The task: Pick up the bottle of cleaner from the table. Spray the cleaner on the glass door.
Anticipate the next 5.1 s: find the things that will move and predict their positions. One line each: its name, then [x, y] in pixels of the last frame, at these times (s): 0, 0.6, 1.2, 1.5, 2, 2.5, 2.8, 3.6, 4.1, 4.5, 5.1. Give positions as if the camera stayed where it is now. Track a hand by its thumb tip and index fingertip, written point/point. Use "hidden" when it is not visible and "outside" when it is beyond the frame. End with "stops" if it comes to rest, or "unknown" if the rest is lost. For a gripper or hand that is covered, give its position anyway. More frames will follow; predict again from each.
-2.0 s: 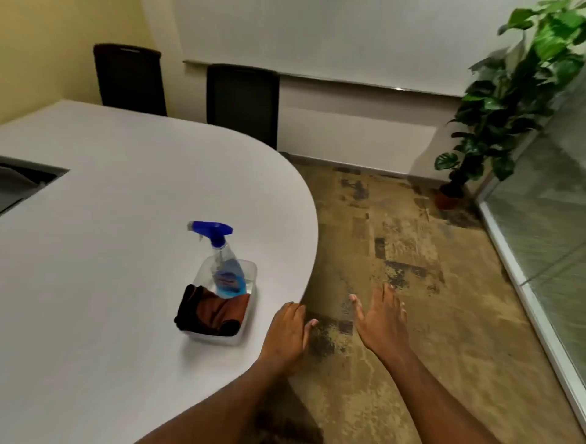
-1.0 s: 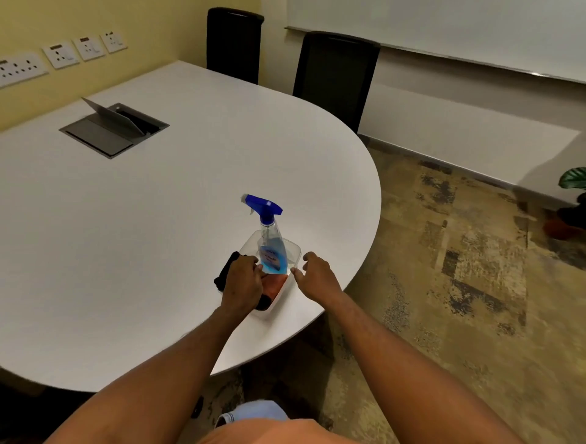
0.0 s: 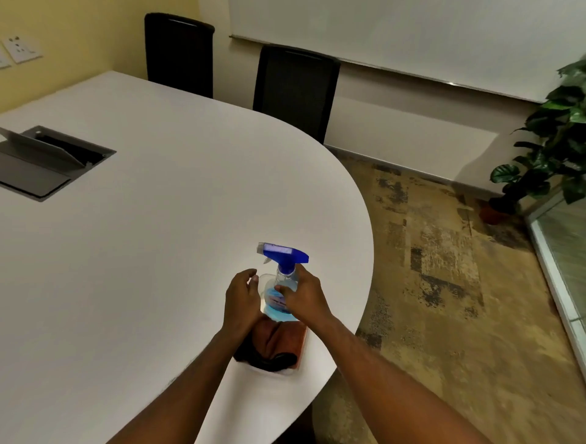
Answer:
spray bottle of blue cleaner: [282, 286] [372, 282] outside outside hidden hidden hidden hidden hidden hidden hidden
left hand: [253, 277]/[252, 270] [339, 292]/[347, 274] outside outside unknown
right hand: [276, 288]/[285, 273] [371, 281]/[382, 264] outside outside unknown

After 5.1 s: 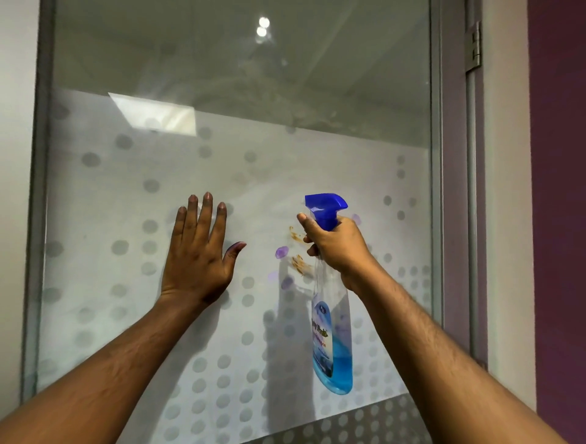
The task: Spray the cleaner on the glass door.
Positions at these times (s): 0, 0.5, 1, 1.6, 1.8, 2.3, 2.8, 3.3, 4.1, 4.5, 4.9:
spray bottle of blue cleaner: [330, 298] [371, 286] [345, 337] [315, 382] [308, 381] outside outside hidden hidden hidden hidden
left hand: [239, 239]/[216, 202] [239, 239]/[217, 202] [241, 240]/[218, 203] [239, 249]/[216, 209] [230, 263]/[211, 222] [174, 401]/[164, 364] unknown
right hand: [304, 211]/[310, 221] [358, 198]/[365, 212] [326, 247]/[332, 261] [290, 281]/[300, 293] [285, 284]/[295, 296] [262, 372]/[281, 378] outside unknown

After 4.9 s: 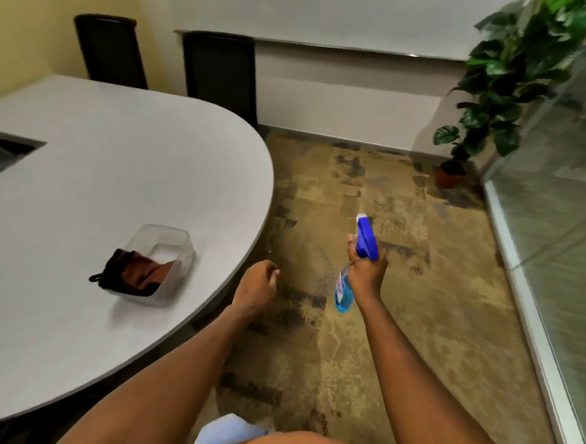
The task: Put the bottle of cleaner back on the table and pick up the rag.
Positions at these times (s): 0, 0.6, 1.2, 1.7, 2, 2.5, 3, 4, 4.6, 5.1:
spray bottle of blue cleaner: [352, 270] [236, 226] [201, 227] [206, 230] [208, 228] [208, 228] [208, 228] [208, 228] [208, 228] hidden
orange rag with black trim: [135, 274] [135, 274] [135, 274] [135, 274] [135, 274] [140, 274] [137, 274] [131, 254] [265, 385] outside
left hand: [277, 271]/[277, 269] [155, 234]/[157, 231] [127, 257]/[119, 247] [128, 260]/[119, 260] [120, 256]/[112, 255] [121, 262]/[110, 256] [117, 257]/[107, 255] [93, 248]/[123, 245] [221, 371]/[248, 356] outside
right hand: [351, 238]/[355, 245] [223, 197]/[231, 200] [186, 200]/[195, 195] [183, 212]/[208, 205] [150, 249]/[164, 250] [152, 259]/[173, 253] [156, 265]/[170, 255] [157, 249]/[155, 240] [306, 403]/[299, 374] outside

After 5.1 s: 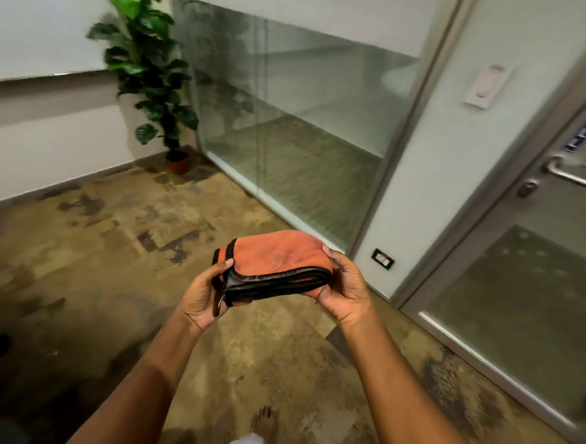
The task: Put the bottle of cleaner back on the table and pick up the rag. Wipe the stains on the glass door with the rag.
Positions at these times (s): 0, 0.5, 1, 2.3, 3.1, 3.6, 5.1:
orange rag with black trim: [275, 265] [389, 211] [514, 249] outside outside outside outside
left hand: [238, 261]/[251, 255] [357, 194]/[366, 188] [509, 226]/[502, 225] outside outside outside outside
right hand: [321, 248]/[308, 247] [437, 208]/[416, 211] outside/[515, 246] outside outside outside outside

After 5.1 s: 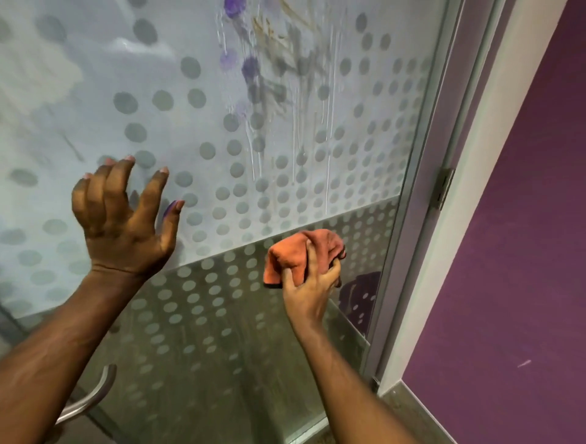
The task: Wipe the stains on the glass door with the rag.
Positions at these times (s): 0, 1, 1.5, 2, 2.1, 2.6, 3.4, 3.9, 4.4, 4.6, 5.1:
orange rag with black trim: [304, 257] [308, 150] [326, 106] [334, 59] [361, 44] outside [227, 10] [272, 143] [344, 35] [316, 135] [293, 218]
left hand: [170, 198]/[153, 168] [180, 74]/[142, 19] [172, 10]/outside [181, 22]/outside [182, 19]/outside outside outside outside [153, 11]/outside [166, 25]/outside [184, 66]/[145, 11]
right hand: [283, 266]/[311, 238] [274, 166]/[310, 128] [294, 131]/[325, 84] [308, 85]/[330, 32] [342, 47]/[367, 3] outside [194, 57]/outside [248, 172]/[258, 116] [320, 46]/[347, 7] [294, 155]/[318, 113] [270, 232]/[284, 199]

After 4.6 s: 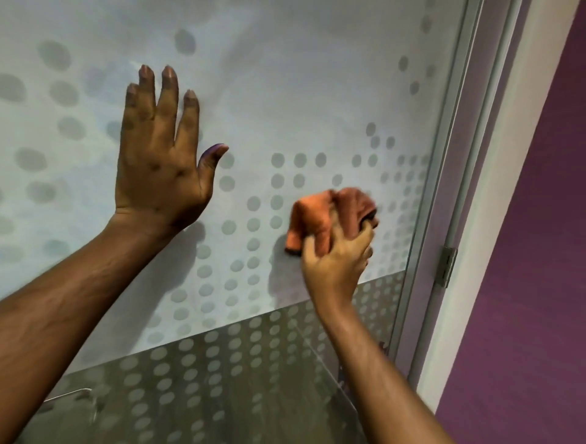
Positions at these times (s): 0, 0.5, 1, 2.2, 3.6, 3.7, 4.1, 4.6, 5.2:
orange rag with black trim: [331, 219] [304, 295] [354, 92] [235, 278] outside outside outside hidden hidden
left hand: [215, 135]/[178, 85] [224, 164]/[199, 122] [223, 161]/[199, 122] [168, 205]/[167, 182] outside outside unknown
right hand: [309, 235]/[333, 200] [279, 308]/[296, 275] [333, 108]/[355, 79] [206, 307]/[212, 259] outside outside outside unknown

